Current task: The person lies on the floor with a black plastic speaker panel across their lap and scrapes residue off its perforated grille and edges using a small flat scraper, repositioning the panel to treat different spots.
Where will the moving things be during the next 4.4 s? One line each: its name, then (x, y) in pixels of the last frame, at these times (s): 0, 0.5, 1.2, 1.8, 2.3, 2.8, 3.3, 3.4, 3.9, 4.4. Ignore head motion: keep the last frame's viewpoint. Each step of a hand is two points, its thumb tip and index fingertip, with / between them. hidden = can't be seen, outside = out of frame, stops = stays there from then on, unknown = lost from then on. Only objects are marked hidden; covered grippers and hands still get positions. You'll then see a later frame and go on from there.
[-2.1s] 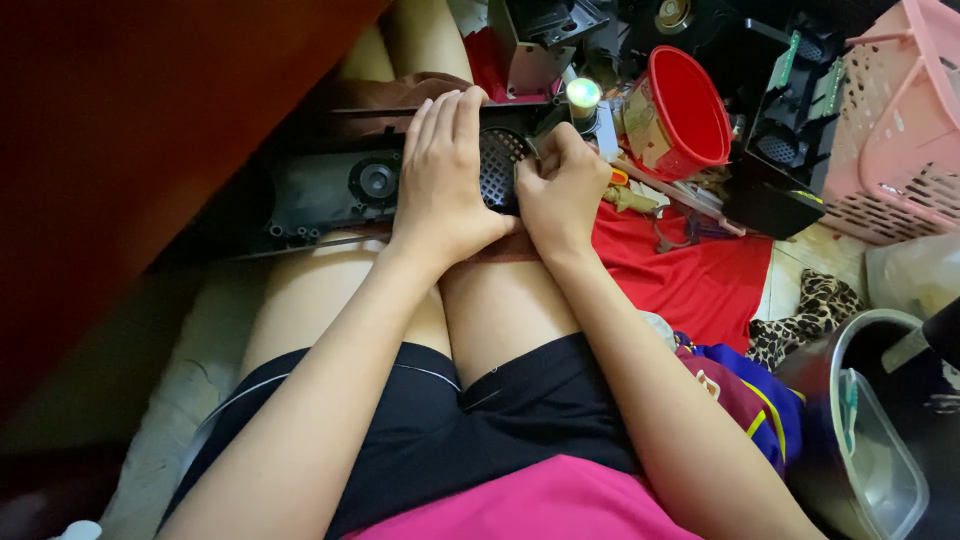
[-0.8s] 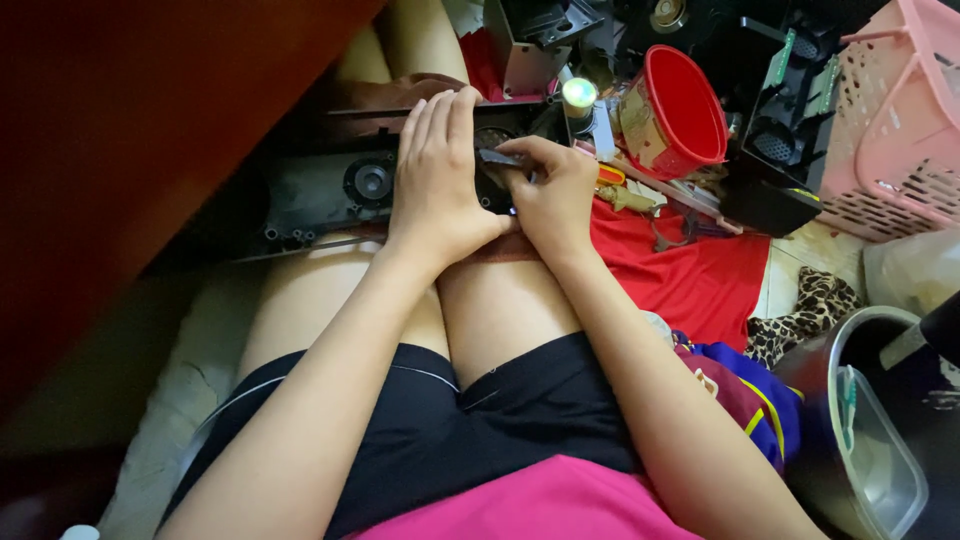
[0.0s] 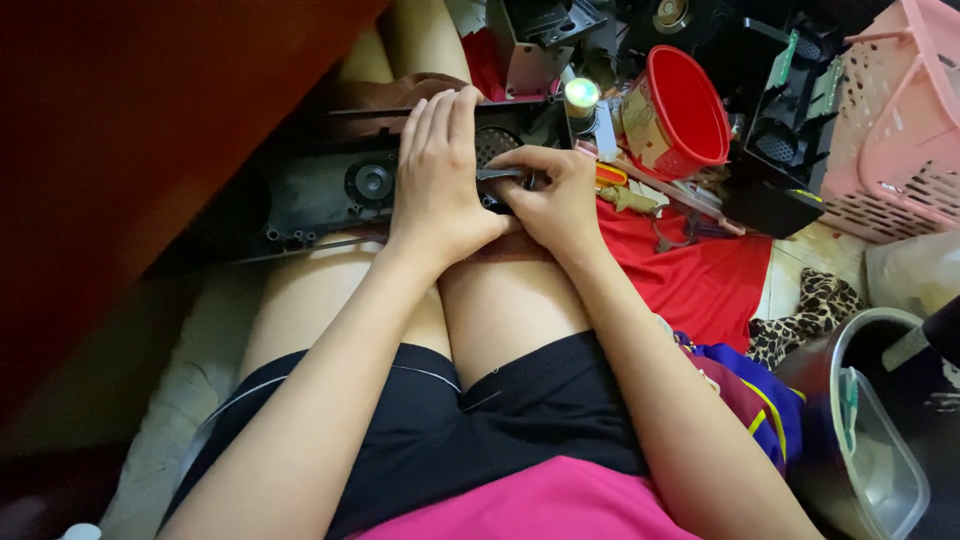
black plastic speaker panel: (357, 185) (358, 183) (358, 183) (358, 183) (361, 184) (374, 181) (385, 177) (385, 178) (355, 179) (358, 183)
small flat gray scraper: (502, 174) (509, 157) (520, 166) (522, 163) (556, 126) (582, 110) (598, 112) (591, 112) (544, 160) (541, 165)
left hand: (495, 199)/(479, 96) (502, 203)/(479, 93) (495, 198)/(482, 94) (499, 206)/(480, 93) (520, 213)/(478, 85) (541, 199)/(481, 71) (545, 203)/(488, 71) (544, 204)/(486, 74) (500, 223)/(466, 98) (502, 238)/(467, 110)
right hand: (501, 185)/(495, 167) (518, 173)/(509, 149) (519, 172)/(519, 160) (525, 167)/(524, 160) (559, 134)/(574, 130) (577, 130)/(600, 143) (591, 130)/(608, 149) (585, 130)/(602, 147) (542, 171)/(552, 183) (528, 162)/(544, 164)

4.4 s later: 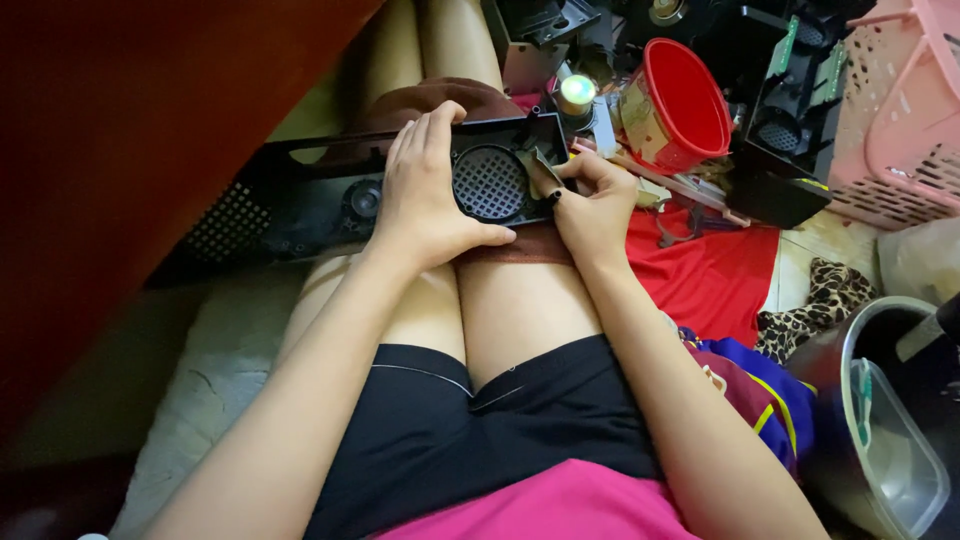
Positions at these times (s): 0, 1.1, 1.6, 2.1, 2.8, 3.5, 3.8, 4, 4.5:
right hand: (528, 165)/(543, 167) (538, 173)/(548, 181) (538, 172)/(549, 181) (537, 174)/(546, 182) (539, 175)/(552, 190) (542, 177)/(552, 188) (538, 173)/(548, 181) stops

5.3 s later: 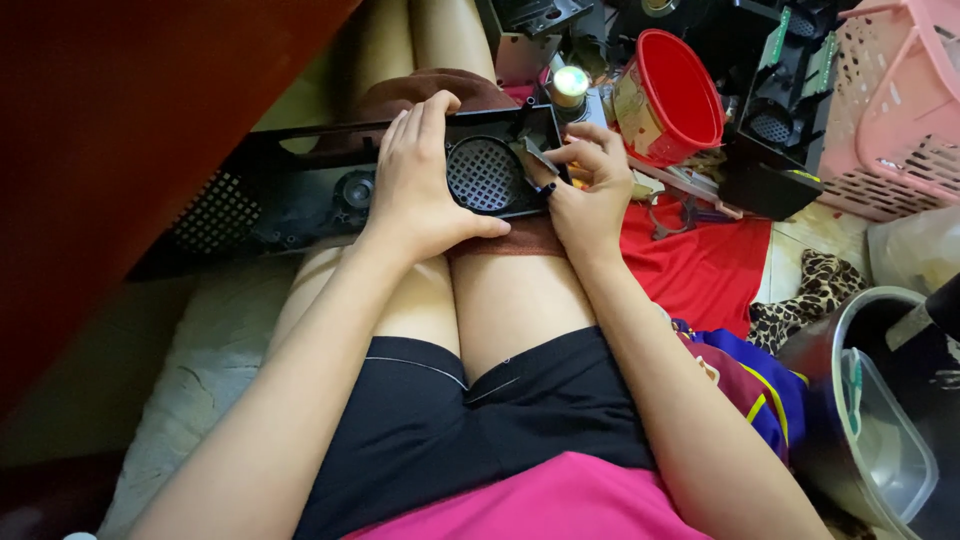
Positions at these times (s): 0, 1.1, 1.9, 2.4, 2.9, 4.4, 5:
right hand: (533, 165)/(545, 163) (541, 169)/(546, 159) (545, 163)/(553, 152) (540, 175)/(541, 156) (543, 170)/(554, 171) (552, 177)/(563, 174) (552, 175)/(565, 174)

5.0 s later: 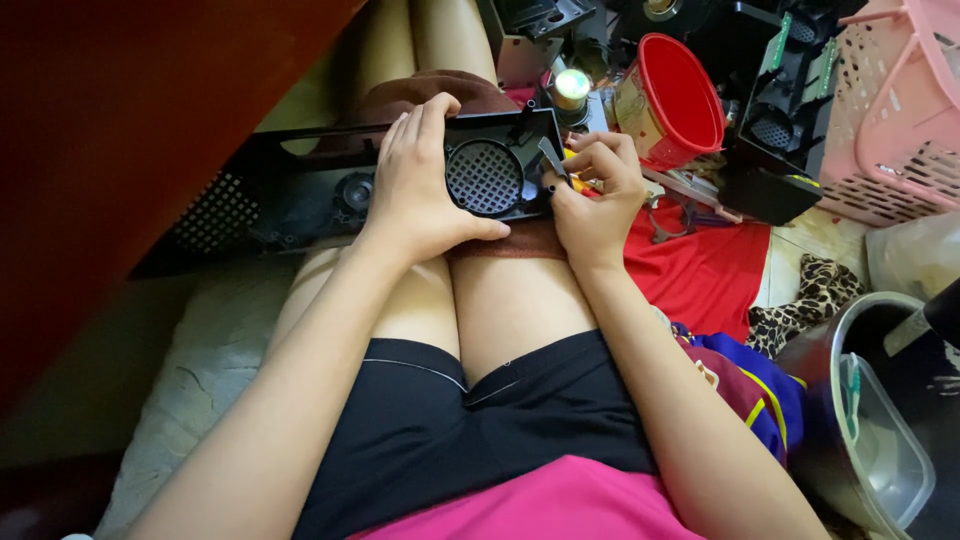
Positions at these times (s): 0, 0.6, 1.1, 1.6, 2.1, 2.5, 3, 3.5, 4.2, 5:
small flat gray scraper: (550, 158) (536, 163) (534, 163) (533, 169) (534, 170) (536, 167) (535, 165) (546, 165) (539, 167) (536, 165)
right hand: (554, 178)/(566, 177) (545, 177)/(543, 162) (535, 172)/(544, 166) (539, 180)/(536, 166) (529, 177)/(536, 166) (536, 177)/(547, 179) (541, 177)/(546, 168) (547, 173)/(554, 167) (548, 183)/(548, 171) (554, 184)/(545, 165)

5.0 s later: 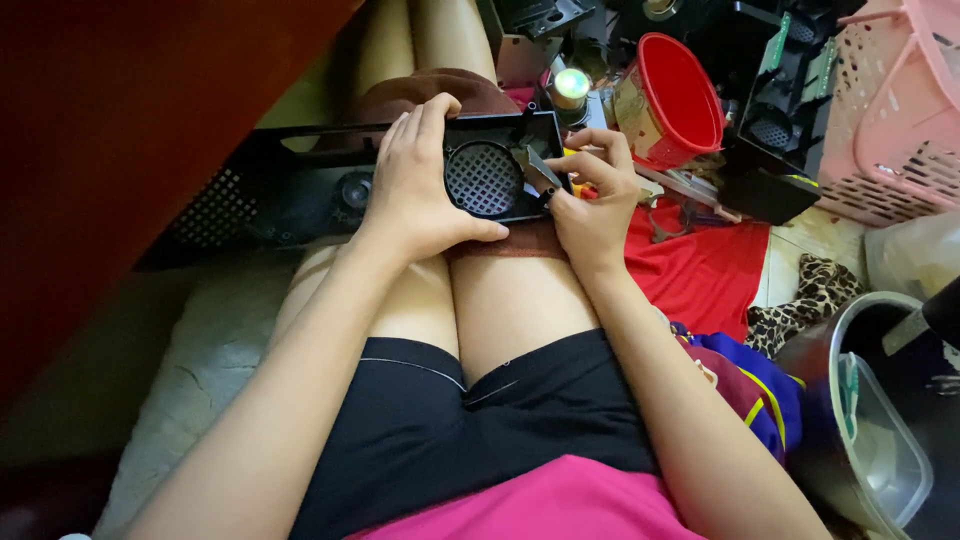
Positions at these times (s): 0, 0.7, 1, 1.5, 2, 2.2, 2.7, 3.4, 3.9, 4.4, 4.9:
right hand: (553, 185)/(545, 166) (544, 179)/(548, 174) (544, 192)/(531, 169) (539, 184)/(540, 177) (555, 180)/(552, 166) (547, 179)/(556, 175) (543, 183)/(546, 170) (549, 176)/(558, 159) (544, 178)/(534, 153) stops

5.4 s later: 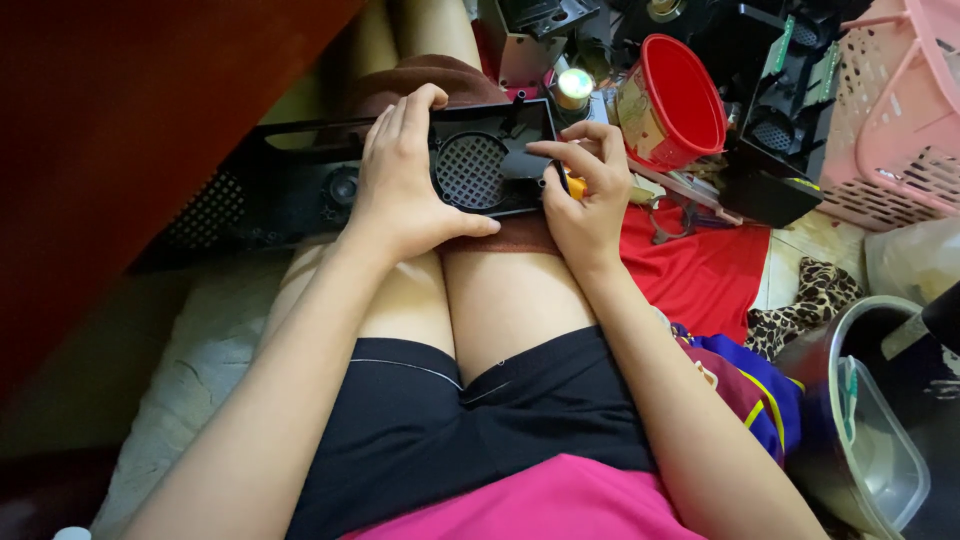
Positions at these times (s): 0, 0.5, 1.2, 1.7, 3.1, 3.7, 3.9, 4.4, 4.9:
small flat gray scraper: (525, 164) (525, 164) (544, 135) (556, 145) (556, 134) (556, 141) (561, 134) (568, 137) (569, 138)
right hand: (550, 174)/(532, 151) (550, 172)/(534, 151) (560, 158)/(557, 124) (576, 157)/(568, 123) (550, 152)/(556, 111) (533, 165)/(552, 115) (534, 167)/(565, 104) (537, 165)/(574, 113) (538, 165)/(576, 112)

